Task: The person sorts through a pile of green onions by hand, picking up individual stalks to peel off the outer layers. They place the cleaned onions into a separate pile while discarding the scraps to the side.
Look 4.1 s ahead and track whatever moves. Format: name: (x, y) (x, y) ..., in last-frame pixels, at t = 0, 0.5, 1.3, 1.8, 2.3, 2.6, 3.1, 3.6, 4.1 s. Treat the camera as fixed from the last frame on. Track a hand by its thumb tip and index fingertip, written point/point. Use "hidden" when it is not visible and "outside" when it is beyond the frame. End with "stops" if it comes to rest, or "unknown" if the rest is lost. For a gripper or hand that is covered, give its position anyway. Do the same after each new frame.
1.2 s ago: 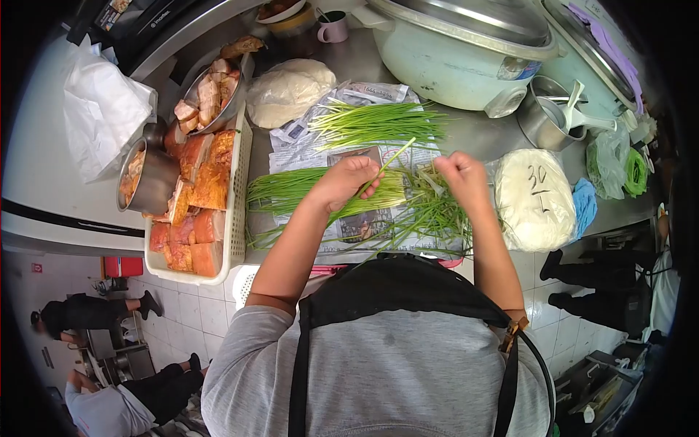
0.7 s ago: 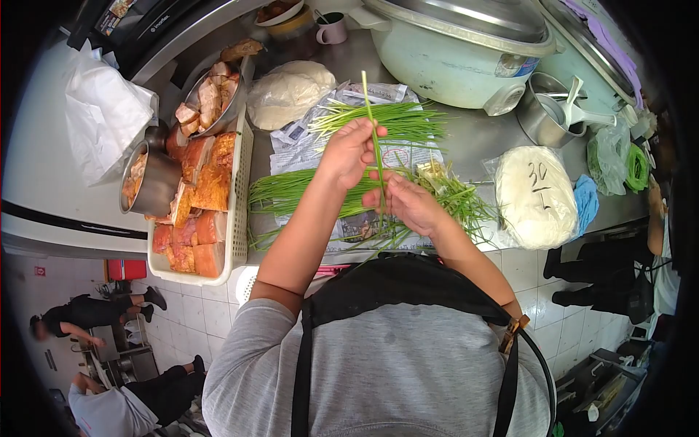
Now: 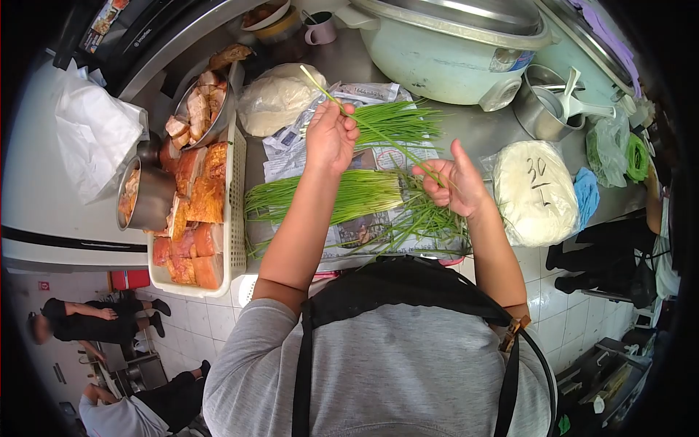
single green onion stalk: (374, 131) (347, 111) hidden hidden hidden hidden hidden hidden hidden
pair of green onion stalks: hidden hidden hidden (376, 193) (368, 181) (383, 191) (378, 182) (391, 182) (382, 175)
left hand: (334, 101)/(338, 103) (319, 102)/(324, 101) (339, 141)/(349, 139) (378, 194)/(377, 203) (364, 186)/(366, 189) (383, 197)/(382, 198) (373, 189)/(374, 192) (398, 185)/(394, 183) (389, 176)/(396, 178)
right hand: (450, 143)/(419, 172) (475, 160)/(471, 160) (388, 211)/(386, 209) (398, 189)/(396, 180) (456, 171)/(457, 160) (404, 190)/(404, 179) (476, 142)/(476, 143) (408, 183)/(404, 181) (487, 124)/(480, 135)

